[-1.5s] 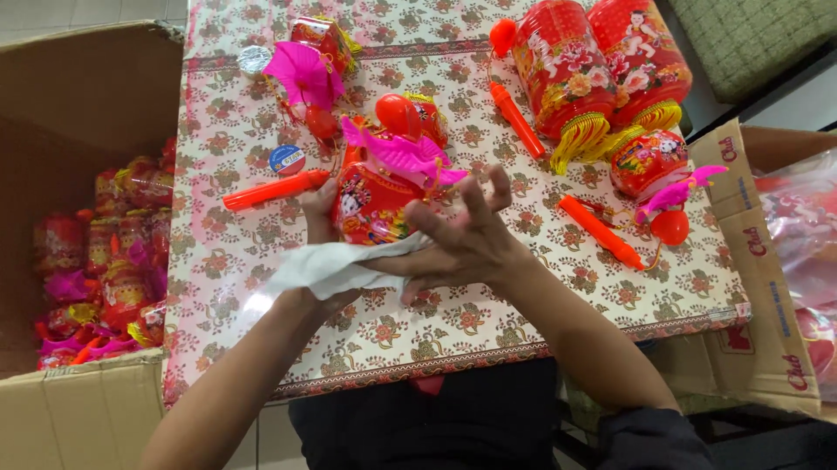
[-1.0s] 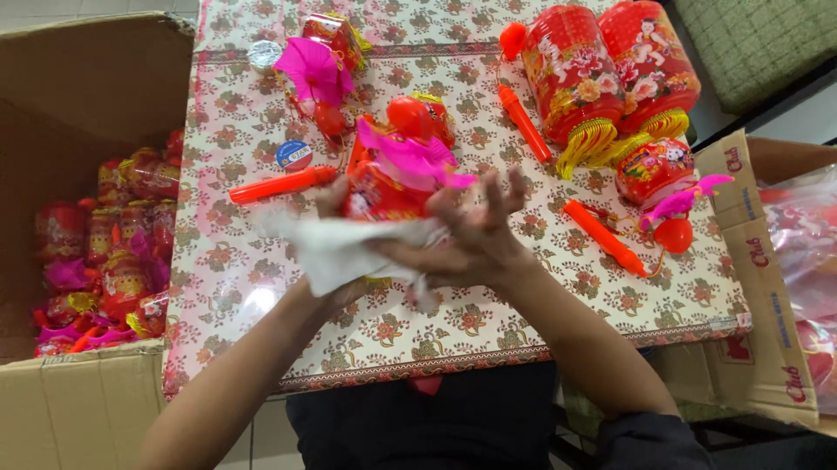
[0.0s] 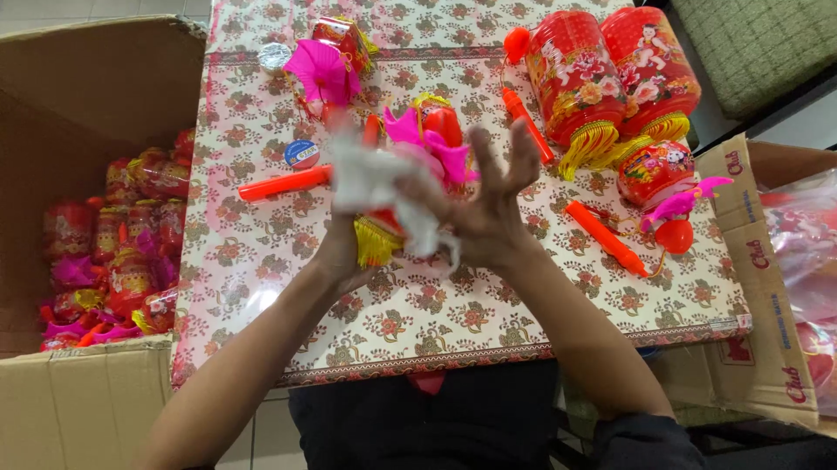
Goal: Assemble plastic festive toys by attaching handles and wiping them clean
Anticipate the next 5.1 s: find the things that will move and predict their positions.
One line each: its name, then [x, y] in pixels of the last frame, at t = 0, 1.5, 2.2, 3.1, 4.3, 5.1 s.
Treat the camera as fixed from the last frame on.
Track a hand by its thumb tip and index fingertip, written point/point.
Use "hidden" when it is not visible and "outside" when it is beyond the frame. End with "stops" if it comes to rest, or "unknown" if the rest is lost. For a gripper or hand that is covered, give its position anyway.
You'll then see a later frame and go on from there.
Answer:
small red lantern with pink roof: [403, 183] [324, 114] [588, 122] [621, 138] [613, 162] [597, 152]
white wiping cloth: [386, 189] [387, 227] stops
left hand: [356, 179]/[404, 190] [317, 140]/[264, 94] [634, 153]/[550, 93] [661, 155]/[571, 117] [627, 206]/[572, 156] [597, 195]/[584, 168]
right hand: [403, 228]/[395, 183] [427, 191]/[421, 191] [761, 120]/[763, 91] [666, 111]/[684, 64] [751, 76]/[712, 72] [768, 66]/[725, 64]

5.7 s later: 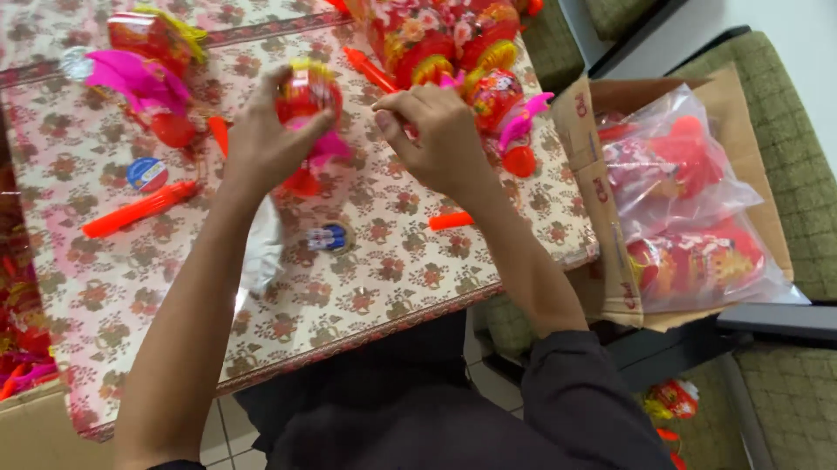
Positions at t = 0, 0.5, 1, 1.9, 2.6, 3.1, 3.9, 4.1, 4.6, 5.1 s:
small red lantern with pink roof: [309, 111] [132, 26] outside [30, 161] [27, 169] [78, 178] [97, 180] stops
orange plastic lantern handle: [220, 134] [220, 134] [234, 150] [287, 202] [266, 223] [273, 216] [284, 229] [277, 231] [261, 214] [265, 206]
left hand: [325, 117]/[286, 71] [124, 83]/outside outside [41, 174]/outside [33, 169]/outside [97, 183]/[10, 149] [266, 246]/[255, 221] [259, 243]/[254, 220] [245, 228]/[236, 206] [238, 223]/[229, 202]
right hand: [379, 115]/[378, 106] [304, 125]/[264, 112] [216, 176]/[207, 159] [276, 207]/[295, 206] [262, 235]/[255, 217] [266, 224]/[259, 208] [255, 231]/[263, 233] [259, 242]/[260, 222] [260, 207]/[279, 217] [262, 228]/[254, 191]

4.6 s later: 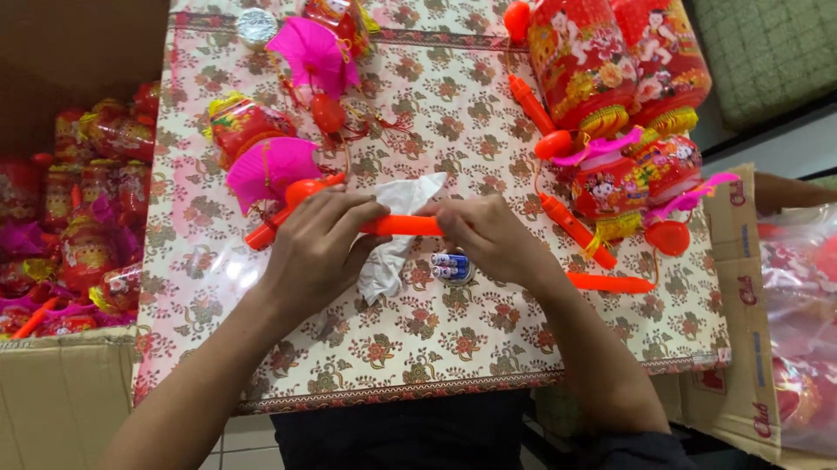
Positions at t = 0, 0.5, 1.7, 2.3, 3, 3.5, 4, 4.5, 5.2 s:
orange plastic lantern handle: [405, 226] [416, 220] [420, 227] [419, 222] [421, 237] [417, 241] [415, 239] [413, 239] [446, 221]
left hand: [389, 237]/[387, 212] [390, 232]/[387, 207] [388, 234]/[383, 212] [386, 235]/[377, 210] [398, 245]/[388, 222] [400, 246]/[388, 229] [402, 246]/[397, 220] [405, 248]/[401, 222] [374, 226]/[363, 204]
right hand: [427, 222]/[427, 235] [414, 244]/[418, 203] [482, 213]/[463, 182] [436, 232]/[443, 207] [430, 243]/[426, 220] [426, 244]/[426, 224] [419, 250]/[423, 225] [421, 251]/[421, 223] [440, 222]/[450, 213]

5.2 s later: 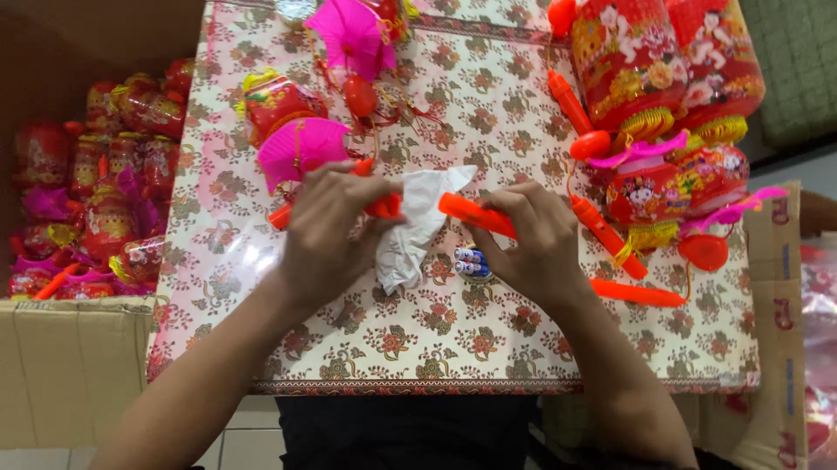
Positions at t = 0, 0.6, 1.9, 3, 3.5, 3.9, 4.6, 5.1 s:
orange plastic lantern handle: [479, 215] [471, 207] [247, 204] [426, 242] [436, 255] [434, 254] [425, 295] [433, 261]
blue and white AA battery: [471, 256] [471, 256] [476, 259] [514, 231] [471, 244] [459, 248] hidden hidden
blue and white AA battery: [471, 268] [471, 268] [471, 268] [471, 268] hidden hidden [476, 264] [487, 234]
left hand: [405, 213]/[397, 189] [414, 223]/[410, 196] [299, 204]/[288, 177] [440, 257]/[433, 232] [447, 265]/[453, 236] [447, 267]/[458, 233] [441, 319]/[455, 284] [449, 277]/[454, 244]
right hand: [471, 216]/[485, 207] [469, 212]/[477, 197] [450, 268]/[448, 248] [534, 196]/[513, 188] [458, 252]/[462, 230] [453, 262]/[464, 247] [456, 282]/[459, 251] [479, 252]/[485, 208]

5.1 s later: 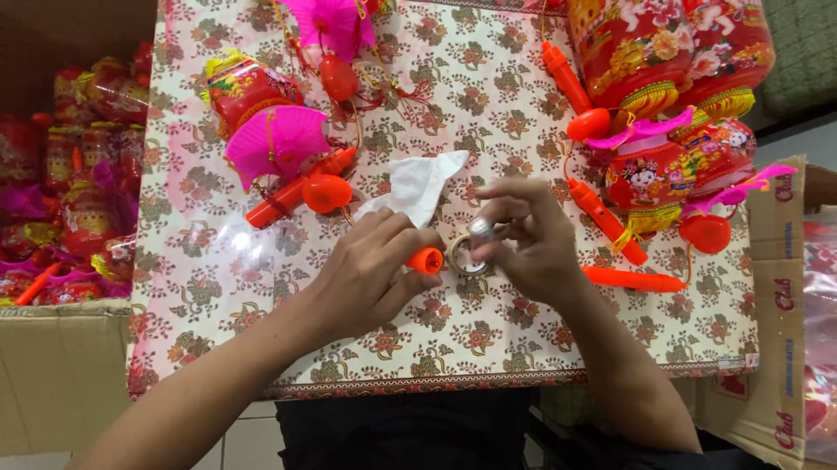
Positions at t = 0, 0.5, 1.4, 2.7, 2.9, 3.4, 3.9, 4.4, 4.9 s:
orange plastic lantern handle: [424, 261] [427, 258] [390, 251] [385, 233] [390, 240] [376, 255] [381, 229] [378, 227] [401, 228]
blue and white AA battery: [481, 230] [466, 260] [408, 252] [420, 233] hidden hidden hidden hidden hidden
left hand: [442, 279]/[447, 242] [445, 269]/[447, 242] [418, 261]/[405, 252] [395, 257]/[392, 224] [395, 257]/[396, 228] [368, 240]/[378, 271] [388, 251]/[378, 188] [388, 245]/[389, 225] [363, 192]/[381, 191]
right hand: [473, 250]/[479, 201] [442, 278]/[437, 245] [395, 258]/[406, 256] [429, 229]/[432, 219] [425, 235]/[423, 228] [425, 240]/[413, 250] [423, 243]/[426, 221] [437, 230]/[438, 229] [437, 231]/[436, 229]

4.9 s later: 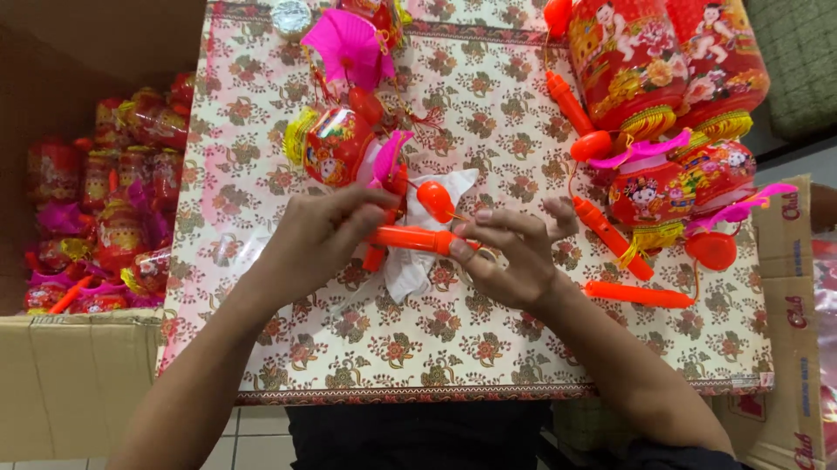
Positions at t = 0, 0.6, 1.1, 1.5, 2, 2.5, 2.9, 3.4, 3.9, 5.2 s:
small red lantern with pink roof: [345, 149] [345, 149] [345, 149] [345, 149] [343, 183] [353, 208] [355, 247] [374, 235] [385, 249] [449, 204]
orange plastic lantern handle: [412, 239] [421, 241] [414, 239] [428, 245] [399, 205] [308, 162] [282, 143] [255, 127] [251, 154] [305, 149]
orange plastic lantern handle: [379, 248] [379, 248] [379, 248] [379, 248] [414, 258] [426, 185] [466, 168] [486, 164] [486, 164] hidden
left hand: [378, 206]/[393, 205] [393, 231]/[396, 231] [407, 248]/[399, 225] [417, 252]/[415, 233] [368, 215]/[390, 194] [267, 172]/[334, 172] [250, 146]/[322, 153] [219, 128]/[297, 136] [211, 158]/[290, 178] [294, 172]/[330, 191]
right hand: [445, 242]/[444, 240] [457, 243]/[452, 243] [457, 246]/[462, 227] [450, 257]/[458, 244] [504, 191]/[485, 152] [427, 221]/[413, 163] [463, 219]/[413, 129] [452, 163]/[405, 143] [440, 252]/[395, 197] [521, 183]/[414, 207]

